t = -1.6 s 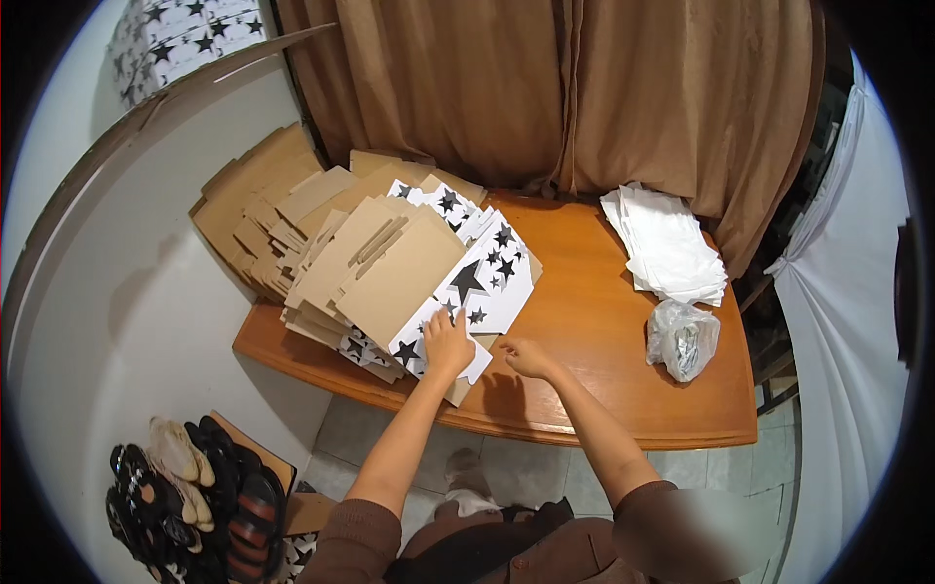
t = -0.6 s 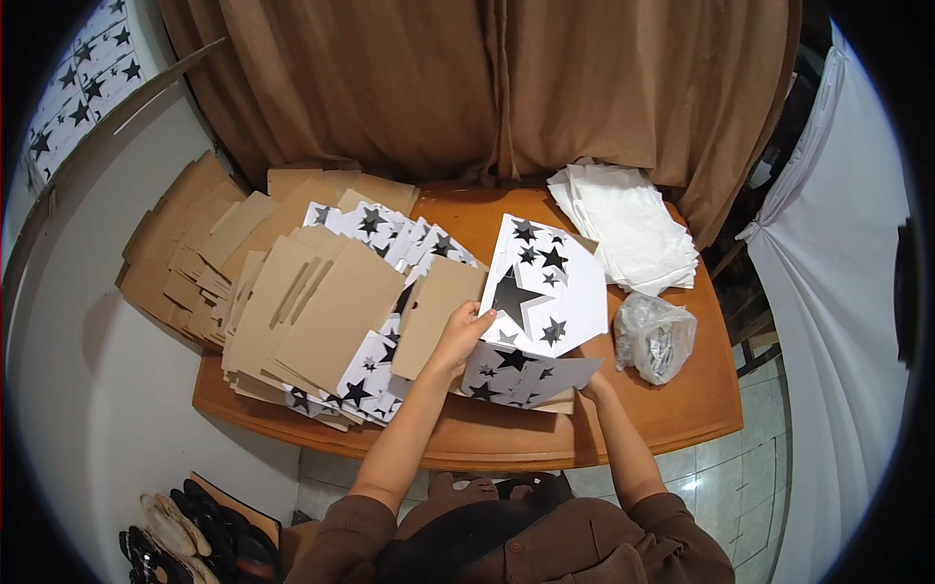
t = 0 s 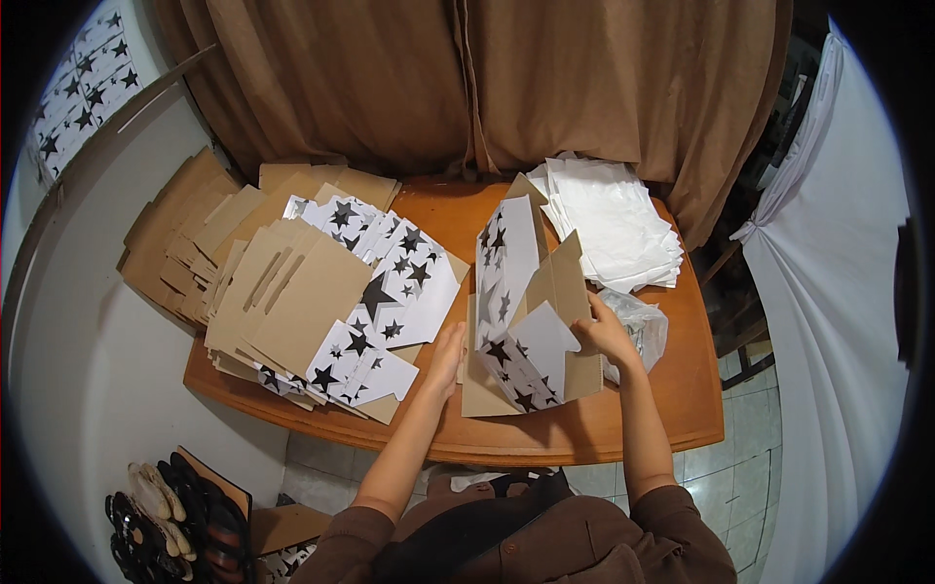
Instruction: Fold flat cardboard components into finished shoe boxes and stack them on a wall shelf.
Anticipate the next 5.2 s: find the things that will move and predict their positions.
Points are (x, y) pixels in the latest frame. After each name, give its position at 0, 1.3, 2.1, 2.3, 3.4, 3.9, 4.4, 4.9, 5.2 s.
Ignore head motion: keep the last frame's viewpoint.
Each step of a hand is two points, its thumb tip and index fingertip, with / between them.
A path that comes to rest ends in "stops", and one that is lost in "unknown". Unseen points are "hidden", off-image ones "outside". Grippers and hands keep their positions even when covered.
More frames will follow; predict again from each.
left hand: (463, 323)/(458, 326) (487, 349)/(478, 305) (501, 373)/(509, 331) (498, 385)/(485, 334) (500, 312)/(502, 261) (502, 339)/(506, 319) (515, 353)/(518, 341) (548, 366)/(533, 345) (538, 412)/(548, 376)
right hand: (577, 320)/(576, 286) (547, 295)/(542, 257) (544, 326)/(546, 295) (544, 326)/(545, 294) (534, 341)/(532, 311) (533, 343)/(531, 312) (537, 343)/(535, 319) stops

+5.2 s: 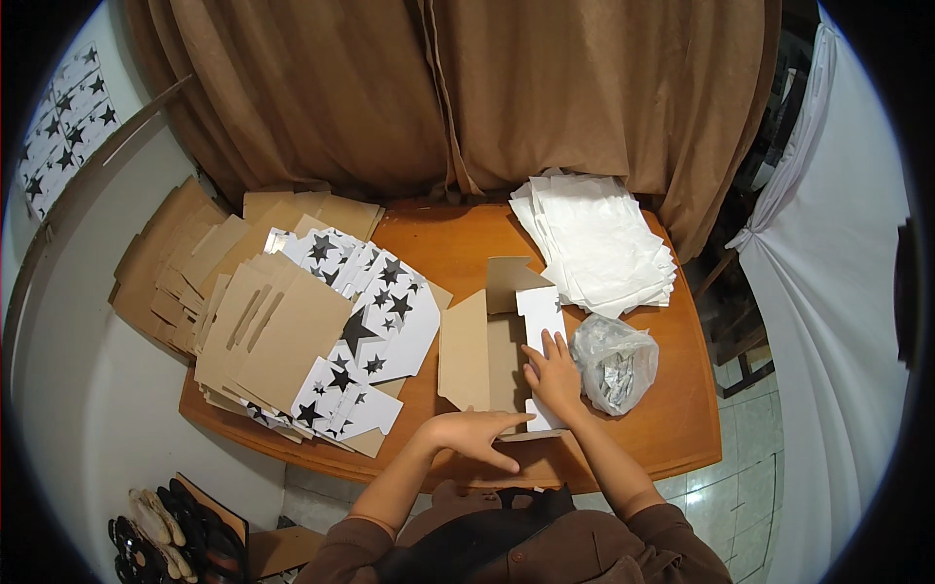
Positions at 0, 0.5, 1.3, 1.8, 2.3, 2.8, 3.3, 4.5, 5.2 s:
star-patterned cardboard shoe box: (516, 356) (520, 356) (516, 359) (512, 361) (515, 361) (518, 362) (522, 366) (518, 369) (503, 379)
left hand: (521, 450)/(533, 412) (527, 401)/(513, 388) (518, 397)/(497, 389) (516, 395)/(502, 386) (521, 369)/(496, 328) (499, 301)/(494, 258) (506, 330)/(518, 324) (507, 334)/(510, 316) (427, 351)/(427, 335)
right hand: (528, 369)/(526, 348) (542, 358)/(540, 336) (549, 359)/(542, 342) (547, 362)/(539, 346) (543, 364)/(538, 341) (520, 346)/(528, 311) (523, 352)/(531, 314) (516, 356)/(523, 319) (522, 392)/(522, 344)

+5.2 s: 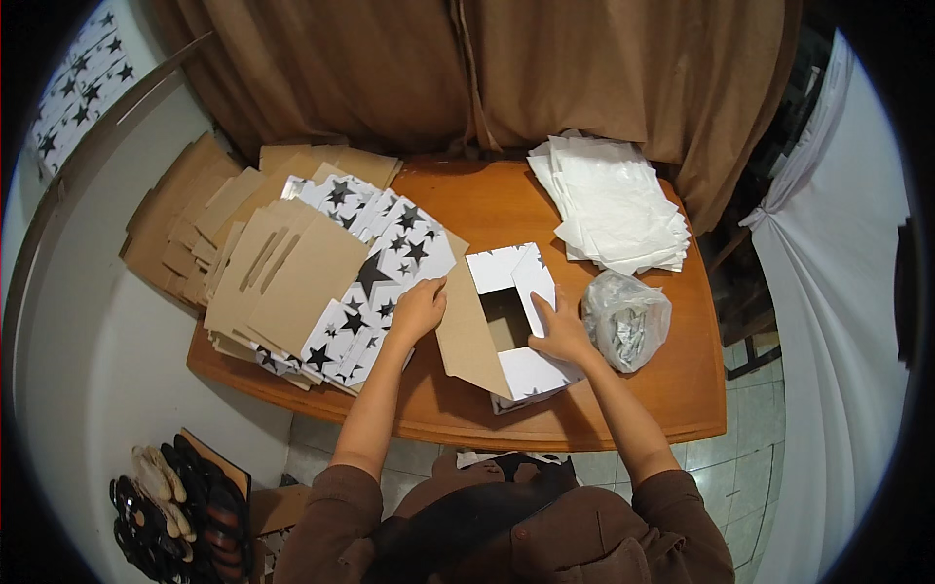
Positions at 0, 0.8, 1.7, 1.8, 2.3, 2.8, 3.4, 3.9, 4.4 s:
star-patterned cardboard shoe box: (514, 327) (501, 347) (494, 363) (494, 361) (494, 364) (491, 365) (489, 365) (492, 335) (504, 297)
left hand: (440, 294)/(441, 280) (434, 364)/(436, 353) (466, 375)/(462, 339) (466, 379)/(466, 346) (484, 399)/(478, 363) (480, 404)/(478, 371) (448, 364)/(431, 335) (419, 308)/(410, 319) (428, 293)/(417, 281)
right hand: (533, 341)/(535, 293) (523, 415)/(531, 387) (517, 386)/(527, 350) (515, 386)/(522, 352) (513, 402)/(514, 372) (509, 407)/(511, 380) (532, 384)/(538, 351) (554, 335)/(565, 308) (589, 304)/(591, 282)

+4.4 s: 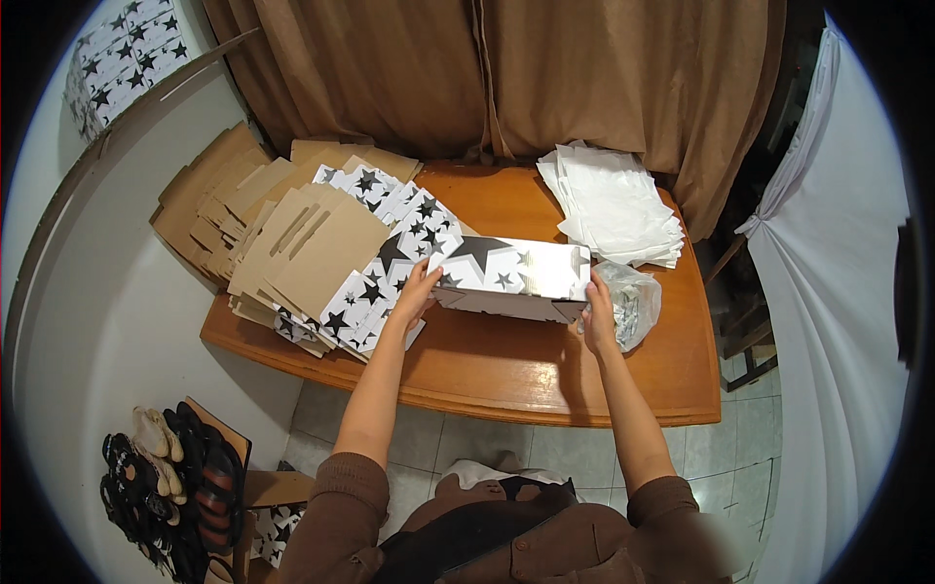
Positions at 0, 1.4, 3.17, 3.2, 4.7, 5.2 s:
star-patterned cardboard shoe box: (511, 277) (495, 310) (498, 297) stops
left hand: (443, 269)/(433, 261) (518, 358)/(476, 320) (451, 265)/(439, 247) (453, 263)/(442, 246) (413, 328)/(417, 310) (403, 352)/(411, 341)
right hand: (587, 286)/(591, 269) (561, 332)/(568, 326) (525, 357)/(520, 350) (522, 355)/(515, 349) (437, 342)/(442, 338) (468, 358)/(453, 343)

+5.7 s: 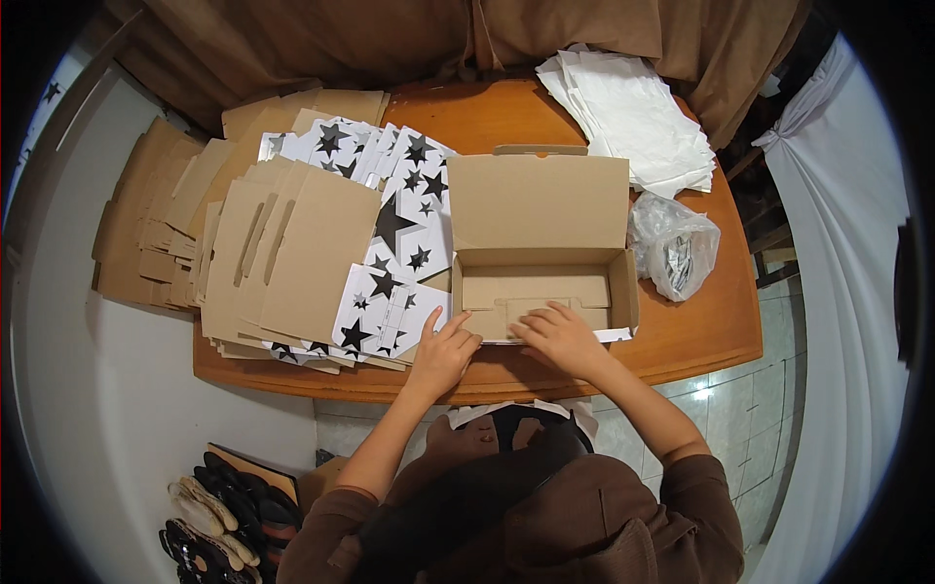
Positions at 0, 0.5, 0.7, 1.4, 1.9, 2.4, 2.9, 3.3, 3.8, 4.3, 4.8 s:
star-patterned cardboard shoe box: (541, 255) (545, 247) (548, 244) (549, 248) (545, 246) (540, 245) (541, 246) (550, 242) stops
left hand: (474, 347)/(477, 342) (471, 337)/(476, 334) (479, 333)/(482, 323) (617, 336)/(615, 327) (621, 324)/(608, 323) (620, 320)/(608, 323) (562, 297)/(540, 282) (467, 294)/(452, 298) (487, 297)/(462, 321) (476, 309)/(462, 329) (476, 312)/(463, 326)
right hand: (526, 348)/(519, 328) (623, 334)/(619, 328) (626, 334)/(617, 325) (637, 310)/(619, 302) (630, 299)/(618, 300) (622, 263)/(618, 265) (609, 273)/(584, 275) (479, 236)/(460, 234) (476, 235)/(480, 236) stops

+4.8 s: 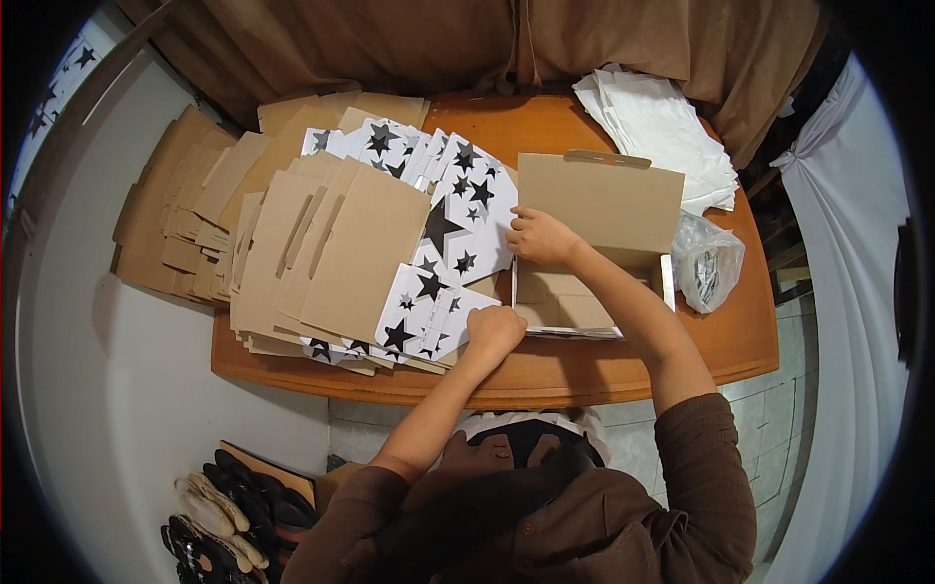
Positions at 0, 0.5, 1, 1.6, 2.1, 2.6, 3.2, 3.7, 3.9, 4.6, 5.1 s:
white tissue paper sheet: (659, 139) (659, 139) (657, 145) (635, 169) (653, 173) (672, 157) (527, 143) (534, 164) (558, 198) (568, 270) (569, 281)
left hand: (518, 318)/(504, 332) (568, 269)/(560, 240) (692, 227)/(693, 214) (658, 203)/(656, 202) (708, 212)/(706, 210) (699, 209)/(693, 203) (457, 205)/(446, 195) (434, 218)/(419, 213) (468, 232)/(463, 227) (504, 275)/(490, 252) (569, 313)/(573, 265)
right hand: (520, 248)/(522, 248) (574, 257)/(566, 245) (704, 231)/(700, 224) (690, 209)/(684, 202) (704, 186)/(697, 180) (732, 155)/(730, 132) (623, 152)/(602, 101) (666, 193)/(650, 161) (670, 233)/(660, 219) (658, 260)/(671, 229) (593, 320)/(581, 269)

